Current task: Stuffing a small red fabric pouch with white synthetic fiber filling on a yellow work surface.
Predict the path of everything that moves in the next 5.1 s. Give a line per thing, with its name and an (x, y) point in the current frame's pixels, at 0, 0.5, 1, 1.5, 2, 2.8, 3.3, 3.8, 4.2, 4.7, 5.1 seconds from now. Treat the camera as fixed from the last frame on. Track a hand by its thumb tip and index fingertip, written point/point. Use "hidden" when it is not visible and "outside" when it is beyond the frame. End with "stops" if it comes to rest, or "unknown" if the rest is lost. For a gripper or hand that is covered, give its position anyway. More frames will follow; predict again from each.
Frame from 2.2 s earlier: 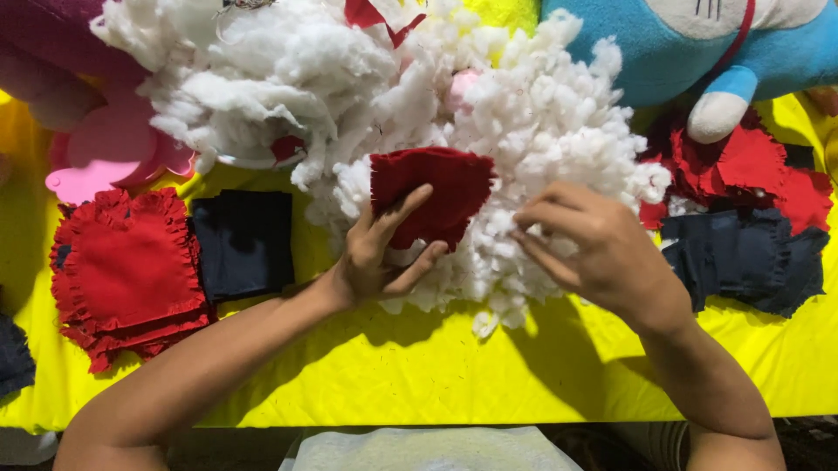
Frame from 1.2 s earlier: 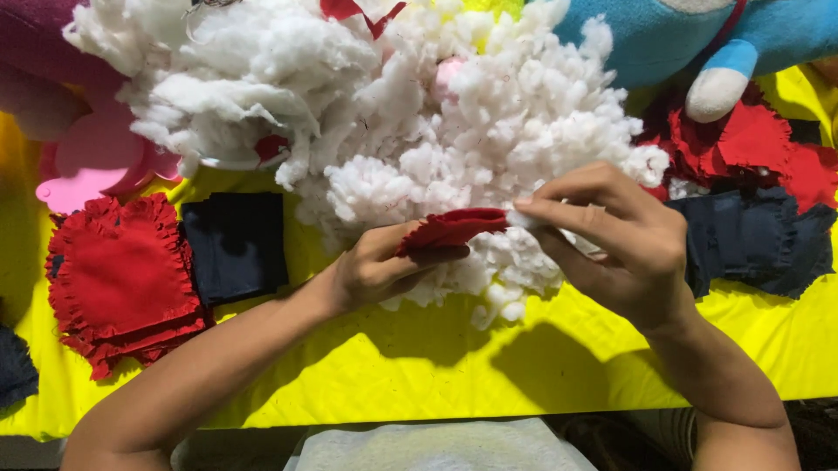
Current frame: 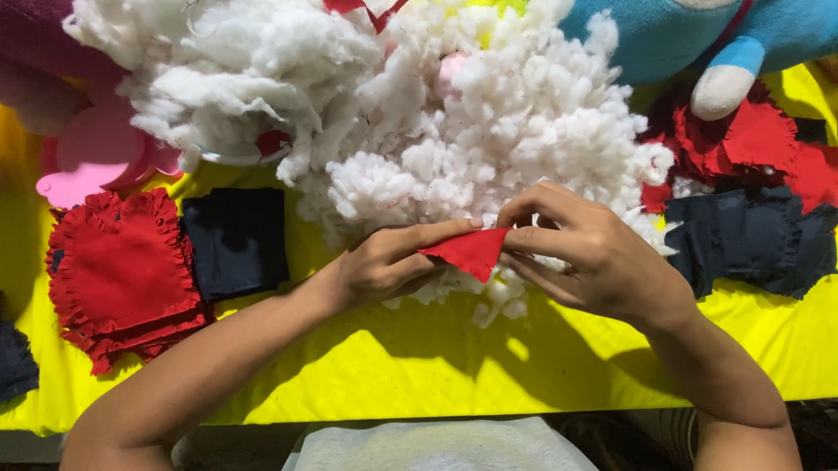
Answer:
left hand: (444, 272)/(427, 259) (454, 264)/(461, 245) (455, 268)/(463, 244) (456, 276)/(459, 257) (459, 270)/(469, 248) (456, 268)/(476, 253) (449, 272)/(476, 265) (457, 265)/(474, 257) (433, 301)/(463, 254) (437, 311)/(474, 251) (438, 315)/(481, 256)
right hand: (498, 257)/(498, 245) (497, 252)/(496, 236) (499, 253)/(496, 240) (498, 263)/(497, 241) (495, 257)/(488, 242) (485, 275)/(503, 271) (490, 267)/(526, 268) (490, 270)/(493, 264) (488, 271)/(487, 270) (469, 264)/(492, 268) (479, 269)/(502, 277)

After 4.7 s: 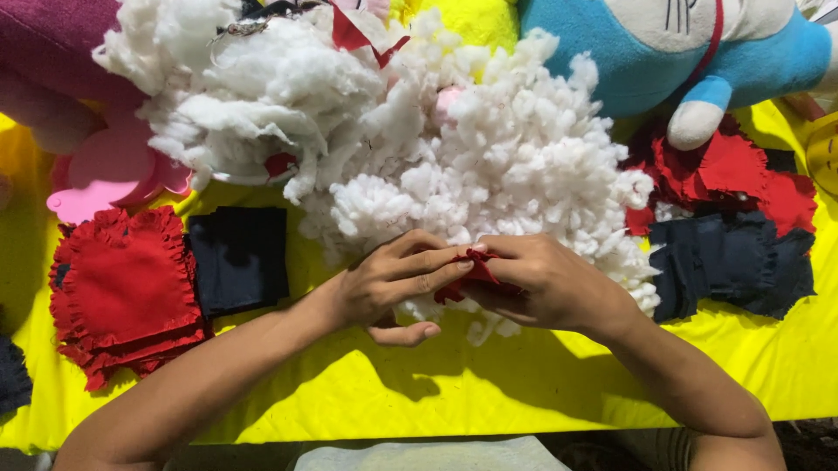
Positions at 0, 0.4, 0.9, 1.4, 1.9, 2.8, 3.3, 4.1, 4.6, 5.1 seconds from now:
small red fabric pouch: (471, 272) (475, 276) (475, 282) (459, 259) (431, 234) (444, 269) (449, 271) (469, 278) (468, 271) (473, 278)
left hand: (435, 325)/(470, 268) (435, 330)/(476, 273) (440, 335)/(483, 276) (437, 274)/(457, 276) (435, 252)/(434, 254) (450, 284)/(465, 285) (448, 286)/(461, 289) (447, 303)/(467, 278) (448, 303)/(457, 275) (451, 310)/(464, 279)
right hand: (465, 281)/(487, 285) (474, 286)/(497, 294) (467, 302)/(503, 298) (496, 265)/(480, 238) (474, 242)/(490, 241) (500, 260)/(490, 260) (491, 267)/(482, 269) (497, 280)/(480, 278) (476, 287)/(472, 273) (463, 306)/(486, 289)

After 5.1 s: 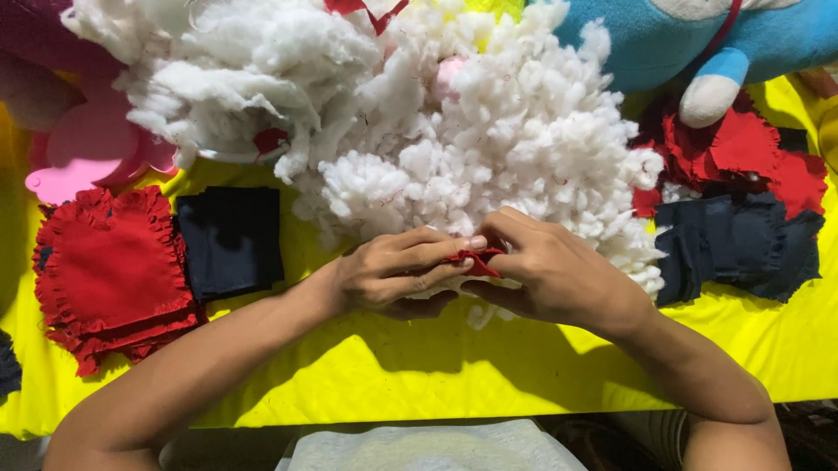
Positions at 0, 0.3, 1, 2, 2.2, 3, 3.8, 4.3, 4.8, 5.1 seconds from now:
small red fabric pouch: (475, 262) (476, 267) (467, 257) (464, 259) (468, 261) (467, 246) (462, 238) (456, 217) (433, 204) (438, 203)
left hand: (452, 295)/(466, 263) (454, 291)/(480, 277) (457, 284)/(473, 252) (454, 288)/(470, 256) (460, 291)/(476, 261) (450, 264)/(463, 239) (456, 270)/(456, 256) (442, 252)/(433, 216) (451, 283)/(396, 197) (451, 269)/(403, 196)
right hand: (465, 289)/(488, 272) (475, 278)/(500, 282) (475, 267)/(493, 268) (467, 267)/(499, 270) (473, 268)/(500, 270) (484, 285)/(473, 243) (513, 234)/(504, 209) (507, 235)/(515, 229) (463, 272)/(455, 255) (476, 265)/(468, 250)

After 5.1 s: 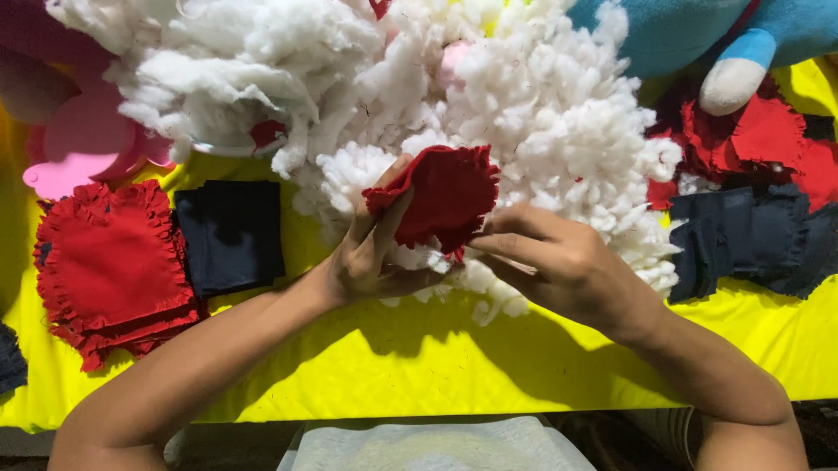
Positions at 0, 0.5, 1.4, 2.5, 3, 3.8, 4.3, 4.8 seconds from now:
small red fabric pouch: (441, 198) (459, 209) (461, 241) (463, 244) (462, 246) (468, 246) (465, 252) (451, 199)
left hand: (455, 265)/(405, 191) (441, 263)/(424, 204) (459, 267)/(461, 248) (463, 264)/(455, 251) (460, 265)/(457, 250) (446, 301)/(441, 244) (462, 192)/(507, 178) (449, 168)/(466, 158)
right hand: (481, 262)/(473, 247) (500, 265)/(497, 247) (526, 257)/(514, 236) (514, 255)/(509, 227) (515, 255)/(500, 232) (511, 256)/(504, 238) (509, 200)/(506, 186) (497, 181)/(495, 174)

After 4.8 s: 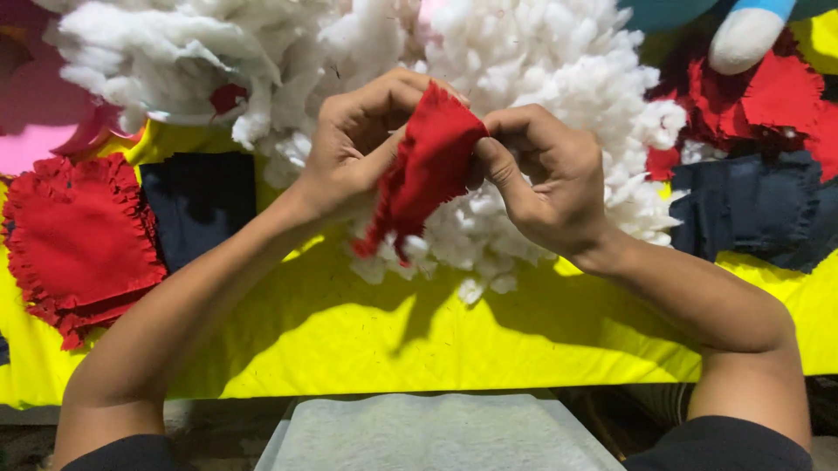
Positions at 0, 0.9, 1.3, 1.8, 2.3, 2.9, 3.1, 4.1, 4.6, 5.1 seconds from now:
small red fabric pouch: (426, 167) (419, 168) (411, 171) (406, 191) (405, 193) (404, 191) (406, 193) (411, 196) (409, 191) (416, 199)
small tuft of white fiber filling: hidden (499, 134) (462, 153) (445, 160) hidden hidden hidden hidden hidden hidden
left hand: (420, 132)/(442, 121) (405, 168)/(438, 151) (405, 162)/(430, 150) (413, 150)/(421, 160) (414, 155)/(425, 164) (411, 149)/(422, 160) (416, 154)/(425, 164) (429, 156)/(452, 156) (421, 149)/(446, 153) (431, 157)/(453, 160)
right hand: (477, 147)/(476, 139) (505, 155)/(498, 96) (463, 172)/(477, 134) (438, 218)/(446, 147) (428, 218)/(433, 187) (442, 205)/(437, 178) (449, 209)/(434, 184) (446, 215)/(454, 200) (440, 197)/(439, 176) (427, 242)/(433, 213)

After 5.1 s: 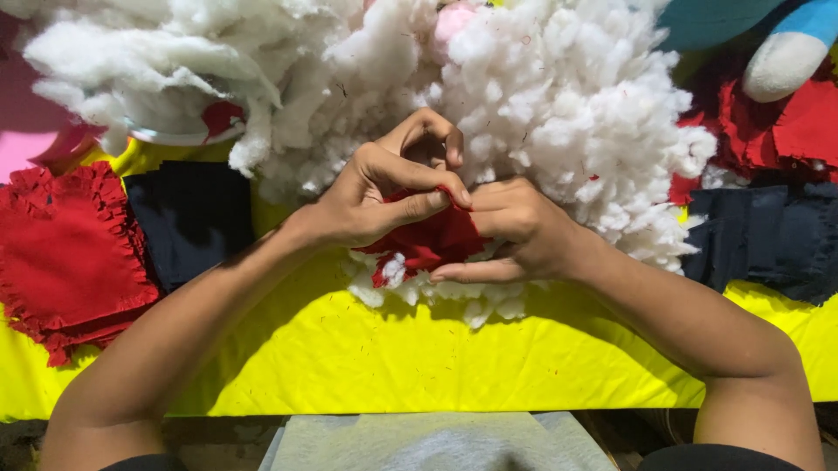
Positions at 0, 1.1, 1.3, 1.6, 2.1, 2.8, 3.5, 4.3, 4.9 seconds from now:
small red fabric pouch: (427, 235) (463, 182) (462, 184) (455, 174) (455, 178) (423, 178) (470, 166) (440, 199) (451, 205)
left hand: (447, 199)/(469, 200) (460, 191)/(469, 154) (464, 194)/(475, 154) (450, 178)/(457, 152) (450, 171)/(451, 163) (385, 148)/(427, 137) (441, 193)/(432, 101) (439, 233)/(434, 197) (439, 226)/(444, 208)
right hand: (436, 277)/(443, 246) (446, 220)/(467, 224) (443, 222)/(465, 224) (457, 216)/(489, 200) (446, 225)/(471, 221) (490, 170)/(496, 166) (520, 176)/(549, 141) (536, 240)/(550, 241) (482, 273)/(481, 270)

